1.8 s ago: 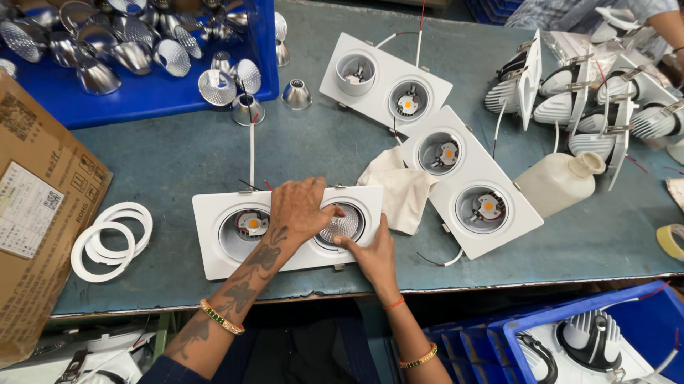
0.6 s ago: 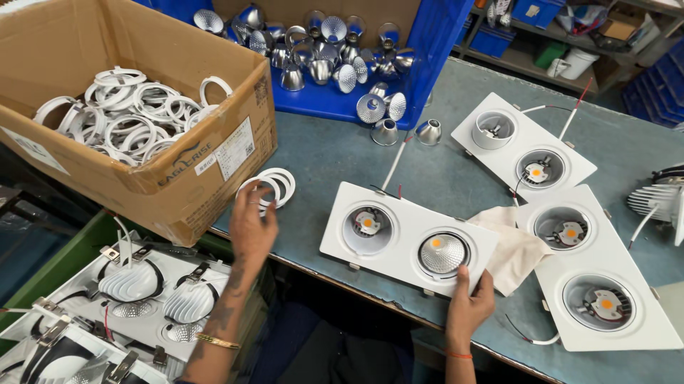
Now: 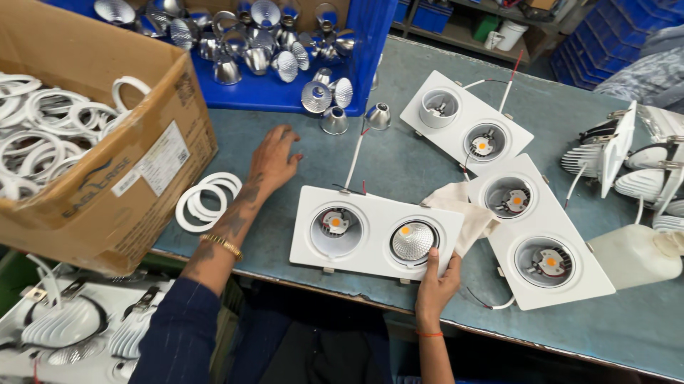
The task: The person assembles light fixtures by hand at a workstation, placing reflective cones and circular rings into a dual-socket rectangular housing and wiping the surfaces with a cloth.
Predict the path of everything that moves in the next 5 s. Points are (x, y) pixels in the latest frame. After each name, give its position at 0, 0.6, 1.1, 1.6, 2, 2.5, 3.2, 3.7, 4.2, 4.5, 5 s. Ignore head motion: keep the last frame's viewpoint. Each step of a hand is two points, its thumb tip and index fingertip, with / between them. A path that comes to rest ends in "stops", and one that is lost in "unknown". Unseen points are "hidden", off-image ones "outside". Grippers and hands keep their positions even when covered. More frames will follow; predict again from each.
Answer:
silver reflector cone: (335, 121) (338, 125) (287, 117) (285, 219) (341, 251) (334, 231) (337, 236) stops
left hand: (299, 157)/(296, 139) (334, 142)/(337, 119) (258, 110)/(284, 110) (296, 218)/(285, 194) (332, 263)/(325, 230) (330, 236)/(311, 215) (329, 240)/(312, 223) (329, 246)/(311, 223) (335, 247)/(311, 235) (335, 248)/(310, 234) (334, 240)/(309, 230)
right hand: (435, 249)/(438, 247) (437, 246)/(442, 245) (438, 243)/(447, 240) (407, 271)/(422, 262) (342, 261)/(354, 231) (341, 235)/(346, 212) (347, 240)/(350, 219) (343, 244)/(352, 220) (345, 243)/(358, 192) stops

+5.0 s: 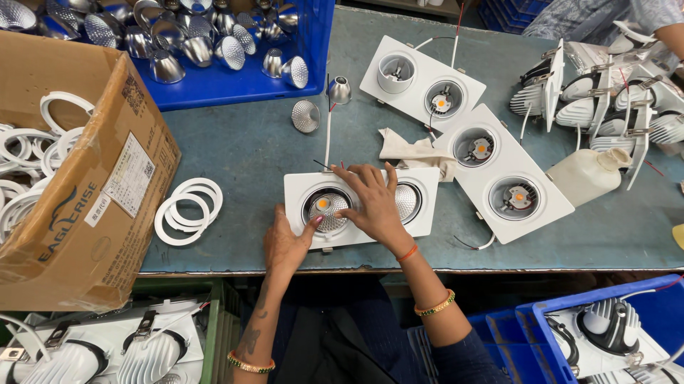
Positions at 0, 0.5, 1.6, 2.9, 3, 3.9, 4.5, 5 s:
left hand: (322, 218)/(294, 213) (319, 213)/(296, 209) (313, 203)/(296, 203) (315, 207)/(295, 202) (315, 205)/(289, 201) (320, 192)/(297, 186) stops
right hand: (337, 218)/(335, 167) (336, 217)/(335, 163) (333, 214)/(329, 157) (332, 218)/(330, 159) (333, 218)/(330, 160) (325, 219)/(332, 156) (330, 221)/(332, 160) (324, 225)/(332, 162)

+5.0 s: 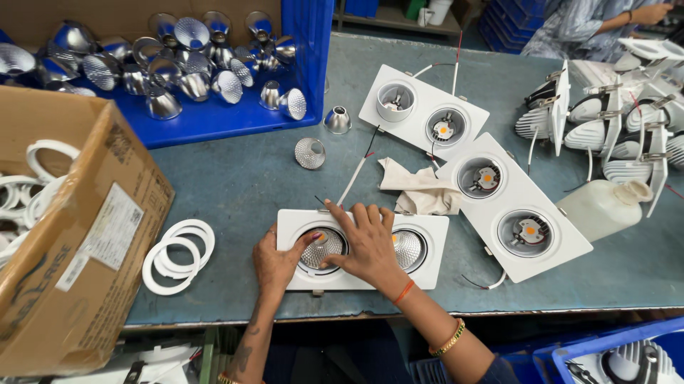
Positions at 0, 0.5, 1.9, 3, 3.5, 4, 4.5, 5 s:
white plastic ring: (171, 265) (171, 265) (322, 258) (326, 257) (322, 250) stops
left hand: (316, 233)/(297, 222) (277, 243)/(265, 253) (297, 268)/(294, 268) (310, 264)/(294, 267) (308, 256)/(276, 226) (310, 260)/(282, 233) (305, 255)/(277, 232) (306, 249)/(286, 234)
right hand: (323, 266)/(329, 200) (400, 243)/(416, 217) (346, 271)/(348, 251) (348, 264)/(355, 257) (343, 263)/(374, 214) (339, 259)/(342, 211) (337, 258)/(344, 218) (333, 239)/(337, 212)

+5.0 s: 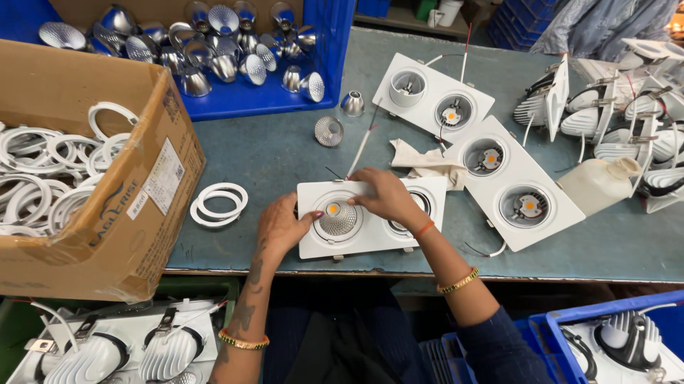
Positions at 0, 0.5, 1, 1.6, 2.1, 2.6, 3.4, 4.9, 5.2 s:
white dual-socket light housing: (371, 217) (371, 218) (371, 218) (372, 217) (367, 190) (362, 168) (365, 178) (392, 210) (389, 209)
silver reflector cone: (337, 218) (337, 220) (336, 219) (338, 219) (331, 193) (329, 169) hidden (358, 213) (351, 210)
silver reflector cone: (417, 208) (414, 212) (420, 208) (419, 211) (406, 181) (393, 160) (395, 165) (431, 202) (427, 201)
white plastic ring: (337, 218) (337, 220) (336, 219) (338, 219) (331, 193) (329, 169) (331, 175) (358, 213) (351, 210)
left hand: (322, 214)/(304, 201) (320, 215)/(298, 204) (323, 229)/(302, 216) (326, 233)/(304, 228) (302, 181)/(294, 176) (299, 167)/(309, 169) (301, 186)/(308, 181) (369, 172)/(359, 134) (344, 182)/(323, 160)
right hand: (347, 204)/(351, 181) (348, 206)/(348, 184) (358, 222)/(364, 187) (356, 221)/(364, 191) (343, 170)/(335, 158) (336, 229)/(324, 175) (337, 220)/(327, 199) (356, 214)/(360, 177) (353, 209)/(357, 174)

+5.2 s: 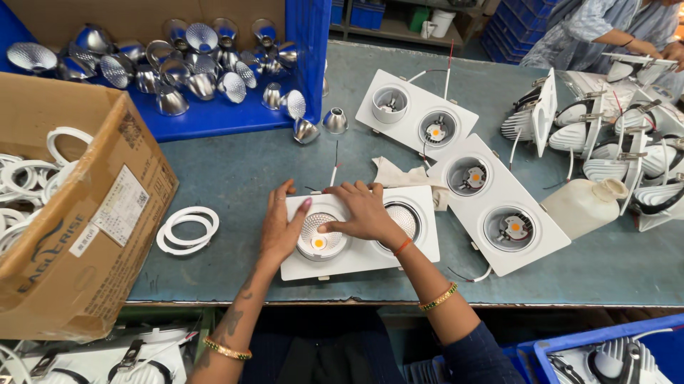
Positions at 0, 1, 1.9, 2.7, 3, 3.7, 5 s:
white dual-socket light housing: (359, 231) (360, 242) (318, 225) stops
silver reflector cone: (320, 233) (323, 243) (285, 225) (280, 225) (281, 226) stops
silver reflector cone: (400, 222) (399, 240) (364, 225) stops
white plastic ring: (320, 233) (323, 243) (285, 225) (280, 225) (281, 226) stops
white plastic ring: (191, 227) (191, 227) (192, 225) (192, 223) (190, 212) (367, 270) (363, 230)
left hand: (313, 204)/(292, 180) (321, 222)/(310, 204) (212, 248)/(182, 230) (203, 246)/(191, 238) (201, 239)/(192, 229) (359, 298)/(343, 265) (349, 243)/(346, 251)
right hand: (321, 232)/(327, 195) (420, 220)/(439, 206) (388, 246)/(392, 237) (384, 246)/(390, 236) (387, 248)/(393, 237) (385, 270)/(384, 262) (384, 235)/(388, 226)

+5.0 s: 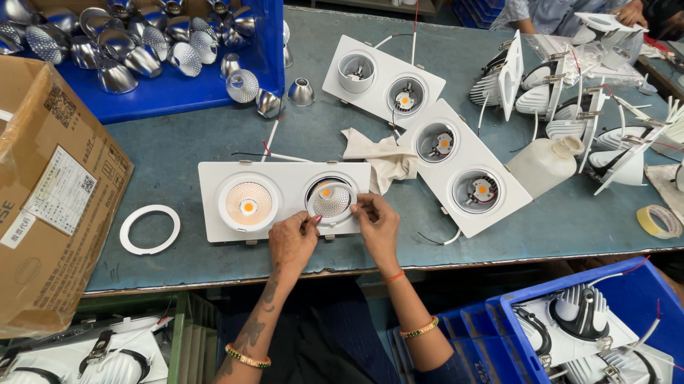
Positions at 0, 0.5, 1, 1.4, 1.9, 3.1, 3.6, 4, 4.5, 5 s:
white dual-socket light housing: (284, 201) (284, 201) (284, 201) (284, 201) (285, 198) (284, 198) (287, 188) stops
silver reflector cone: (248, 203) (248, 203) (248, 203) (248, 203) (249, 202) (237, 193) (239, 183) (245, 173) (243, 184) (240, 184)
silver reflector cone: (330, 199) (330, 199) (330, 199) (330, 199) (331, 195) (327, 192) (328, 181) stops
white plastic ring: (248, 203) (248, 203) (248, 203) (248, 203) (249, 202) (237, 193) (239, 183) (245, 173) (243, 184) (240, 184)
white plastic ring: (332, 203) (332, 203) (331, 200) (333, 198) (333, 195) (327, 192) (328, 181) stops
left hand: (317, 217)/(315, 225) (321, 215)/(318, 227) (323, 216)/(319, 228) (318, 213)/(319, 221) (317, 213)/(323, 218) (317, 153)/(298, 168) (322, 143)/(299, 158) (359, 103)/(347, 71) (317, 141)/(311, 132) (323, 191)/(314, 146)
right hand: (353, 206)/(357, 197) (356, 205)/(357, 199) (356, 204)/(357, 201) (352, 203)/(365, 196) (349, 200)/(360, 188) (358, 185)/(366, 160) (326, 180)/(347, 135) (327, 175)/(344, 135) (323, 177)/(342, 132) (344, 149)/(344, 128)

